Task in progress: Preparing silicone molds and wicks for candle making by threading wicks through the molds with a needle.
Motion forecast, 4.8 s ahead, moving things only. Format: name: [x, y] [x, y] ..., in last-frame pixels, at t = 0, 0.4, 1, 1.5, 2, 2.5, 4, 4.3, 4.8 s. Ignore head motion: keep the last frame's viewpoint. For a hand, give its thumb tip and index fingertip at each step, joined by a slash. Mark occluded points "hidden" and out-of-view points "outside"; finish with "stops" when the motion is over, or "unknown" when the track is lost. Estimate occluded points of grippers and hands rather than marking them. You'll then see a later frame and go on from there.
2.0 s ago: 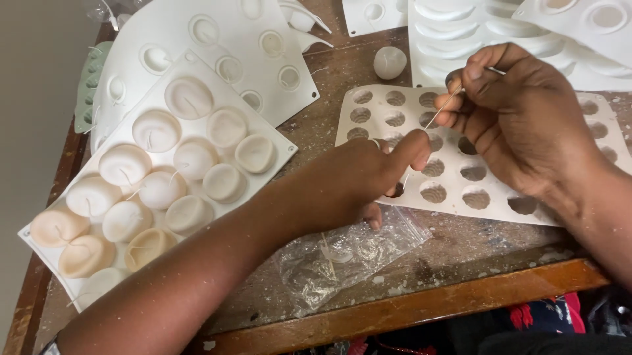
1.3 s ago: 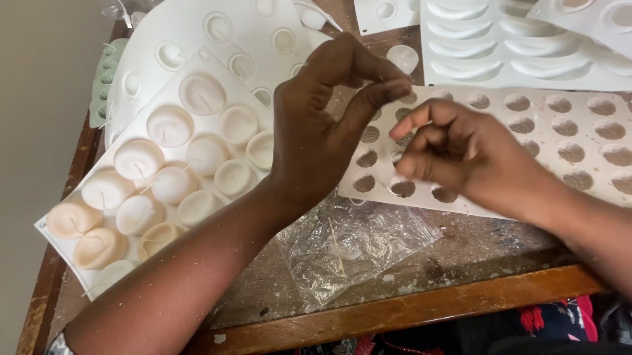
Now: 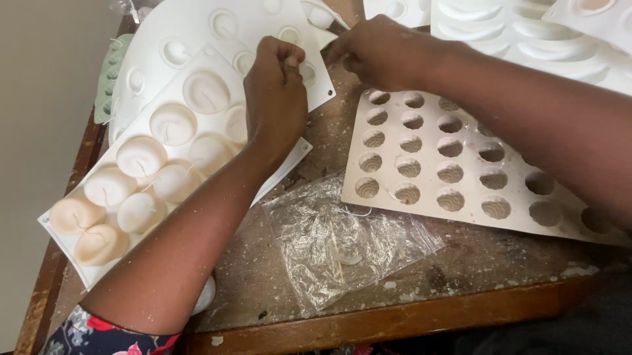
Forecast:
white mold with peach-tinted round cups: [174, 177] [174, 177] [174, 177] [174, 177] [131, 196] [143, 195] [184, 47] [215, 37] [238, 38]
large white mold with small round cavities: [217, 44] [191, 42] [174, 45] [146, 42] [99, 77] [74, 114] [103, 115] [125, 86] [145, 81]
white mold with egg-shaped cavities: [321, 18] [321, 18] [321, 18] [321, 18] [155, 8] [123, 17] [201, 52] [200, 67] [182, 75]
green silicone mold: [111, 77] hidden hidden hidden [203, 49] [187, 54] [236, 83] stops
metal needle: hidden hidden hidden hidden outside [39, 46] hidden hidden hidden
short white wick: hidden hidden hidden hidden hidden hidden [204, 194] [204, 194] [203, 208]
left hand: [293, 58]/[298, 58] [248, 42]/[249, 42] [218, 33]/[224, 33] [225, 32]/[218, 14] [183, 70]/[126, 9] [145, 64]/[83, 35] [204, 145]/[152, 89] [158, 117]/[128, 72] [150, 117]/[113, 51]
right hand: [352, 68]/[334, 63] [363, 66]/[365, 63] [389, 53]/[382, 47] [273, 52]/[258, 53] [248, 43]/[193, 22] [236, 186]/[184, 152] [266, 12]/[263, 37] [301, 22]/[325, 52] [188, 190]/[197, 194]

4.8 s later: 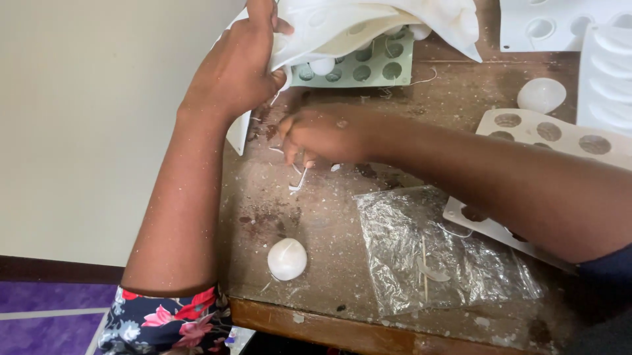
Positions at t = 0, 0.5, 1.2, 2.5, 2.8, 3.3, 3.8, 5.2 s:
white mold with peach-tinted round cups: [405, 12] [408, 3] outside stops
white mold with egg-shaped cavities: [346, 41] [356, 43] [354, 68] stops
metal needle: hidden [296, 14] [374, 99] [359, 94] [378, 142] [365, 95] [371, 97] [408, 108]
short white wick: [301, 177] [334, 175] [385, 162] [390, 112] [409, 118] [411, 114] [410, 117] [425, 124]
short white wick: [279, 153] [334, 157] [402, 163] [417, 131] [421, 155] [414, 166] stops
left hand: [277, 76]/[271, 4] [300, 86]/[283, 16] [376, 106]/[354, 134] [392, 132]/[386, 119] [392, 160]/[390, 158] [396, 105]/[395, 101] [400, 113]/[401, 112] [414, 112]/[426, 124]
right hand: [295, 157]/[300, 162] [351, 154]/[360, 156] [390, 145]/[391, 143] [403, 110]/[408, 112] [418, 92]/[416, 99] [411, 100]/[407, 106] [408, 113]/[403, 103] [428, 99]/[419, 98]

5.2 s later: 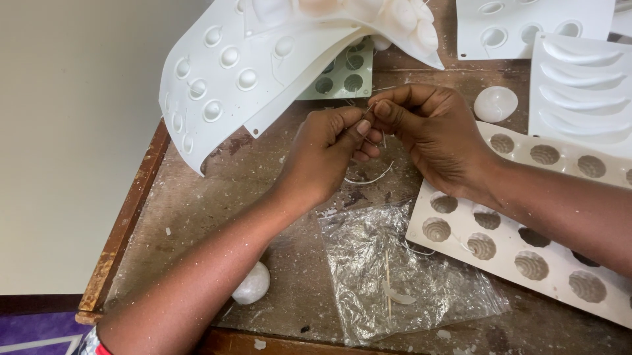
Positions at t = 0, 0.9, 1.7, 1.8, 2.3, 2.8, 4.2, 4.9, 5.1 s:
metal needle: [363, 118] [367, 119] [367, 119] [366, 119] [370, 121] [363, 140] [370, 145] [473, 83] [517, 56]
short white wick: [382, 133] [381, 135] [384, 136] [384, 136] [381, 136] [373, 114] [374, 113] hidden hidden
left hand: [370, 122]/[383, 133] [372, 127]/[385, 133] [371, 126]/[386, 130] [372, 126]/[386, 130] [376, 128]/[388, 137] [357, 114]/[360, 107] [362, 116]/[365, 121] [378, 132]/[392, 141] [482, 247]/[484, 222]
right hand: [381, 109]/[372, 108] [381, 113]/[373, 108] [381, 113]/[374, 109] [382, 112]/[374, 109] [382, 113]/[374, 111] [374, 118]/[368, 123] [380, 101]/[392, 103] [396, 110]/[395, 98] [507, 115]/[511, 118]

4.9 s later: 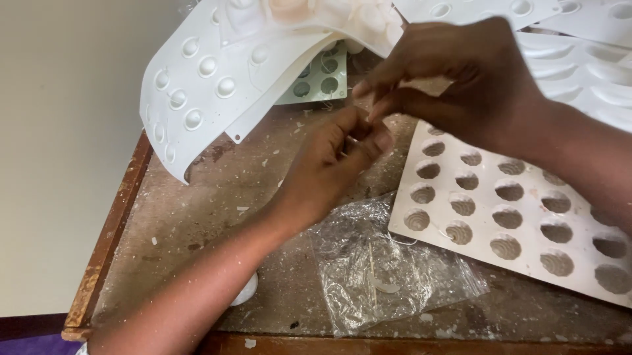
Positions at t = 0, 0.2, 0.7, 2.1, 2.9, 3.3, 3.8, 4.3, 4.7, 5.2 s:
beige silicone mold with pinecone cavities: [533, 202] [533, 202] outside outside outside outside outside outside outside outside
metal needle: [448, 81] [486, 55] outside [587, 218] [573, 221] [568, 216] [562, 215] [553, 216] hidden hidden
short white wick: hidden hidden hidden outside [621, 326] [600, 306] [599, 292] [592, 282] [601, 252] [601, 252]
left hand: [363, 133]/[376, 140] [465, 238]/[465, 214] [576, 248]/[566, 242] [567, 147]/[561, 170] [591, 160]/[601, 138] [594, 165]/[589, 156] [600, 172]/[581, 169] [577, 196]/[578, 177] [559, 198]/[569, 188] [593, 225]/[581, 223]
right hand: [376, 110]/[375, 100] [481, 110]/[485, 113] [629, 278]/[607, 282] [594, 271]/[593, 227] [592, 273]/[583, 236] [577, 252]/[576, 219] [575, 249]/[573, 224] [572, 236]/[582, 232] [586, 270]/[590, 243] [613, 219]/[593, 204]

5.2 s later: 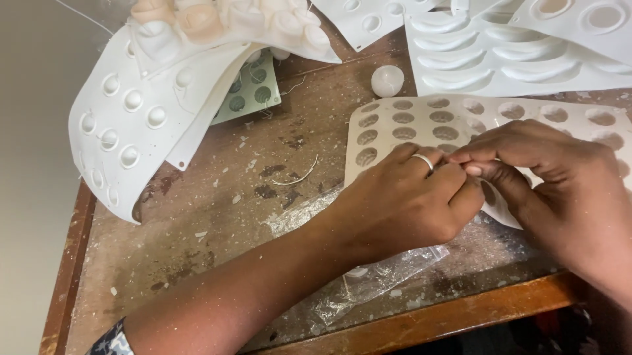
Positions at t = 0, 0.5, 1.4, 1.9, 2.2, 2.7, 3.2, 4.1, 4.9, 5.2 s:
metal needle: hidden hidden [455, 187] [486, 170] [518, 139] [468, 142] hidden hidden [334, 89] [336, 96]
short white wick: [300, 177] [300, 177] [300, 177] [300, 177] [300, 177] [300, 177] [300, 177] [283, 169] [384, 146] [383, 147]
thin white wick: [295, 86] [295, 86] [295, 86] [295, 86] [295, 86] [295, 86] [295, 86] [279, 74] [378, 115] [376, 119]
left hand: [461, 181]/[454, 182] [457, 200]/[448, 200] [428, 214]/[439, 216] [431, 209]/[444, 210] [406, 195]/[428, 206] [464, 158]/[446, 137] [272, 78]/[268, 55] [266, 76]/[265, 55] [371, 125]/[366, 115] [372, 127]/[365, 123]
right hand: [478, 171]/[462, 162] [483, 185]/[469, 173] [483, 177]/[474, 182] [529, 147]/[515, 142] [609, 117]/[555, 124] [520, 155]/[503, 154] [445, 201]/[422, 183] [299, 161]/[307, 164] [392, 125]/[387, 126] [392, 123]/[385, 124]

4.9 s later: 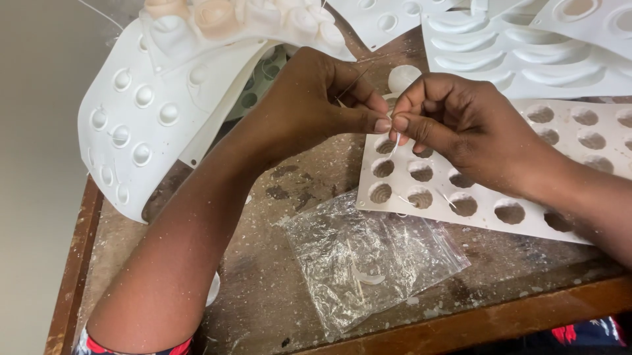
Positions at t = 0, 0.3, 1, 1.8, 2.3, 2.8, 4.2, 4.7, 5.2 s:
metal needle: [346, 91] [348, 98] [342, 98] [325, 56] [348, 76] [372, 95] [407, 95] stops
short white wick: [395, 146] [395, 147] [385, 131] [360, 184] [341, 184] [341, 184] hidden hidden hidden
thin white wick: [389, 116] [388, 120] [382, 121] [358, 93] [391, 104] [401, 107] [418, 114] [417, 117] [419, 119]
left hand: [382, 126]/[377, 116] [383, 128]/[377, 124] [375, 120]/[367, 118] [357, 73]/[343, 76] [381, 112]/[372, 111] [385, 103]/[369, 108] [410, 102]/[415, 119] [409, 104]/[403, 133] [411, 108]/[403, 137]
right hand: [403, 126]/[399, 127] [403, 125]/[396, 125] [399, 120]/[394, 125] [376, 184]/[378, 179] [403, 114]/[398, 122] [418, 102]/[409, 98] [424, 90]/[410, 91] [422, 92]/[409, 92] [420, 96]/[410, 96]

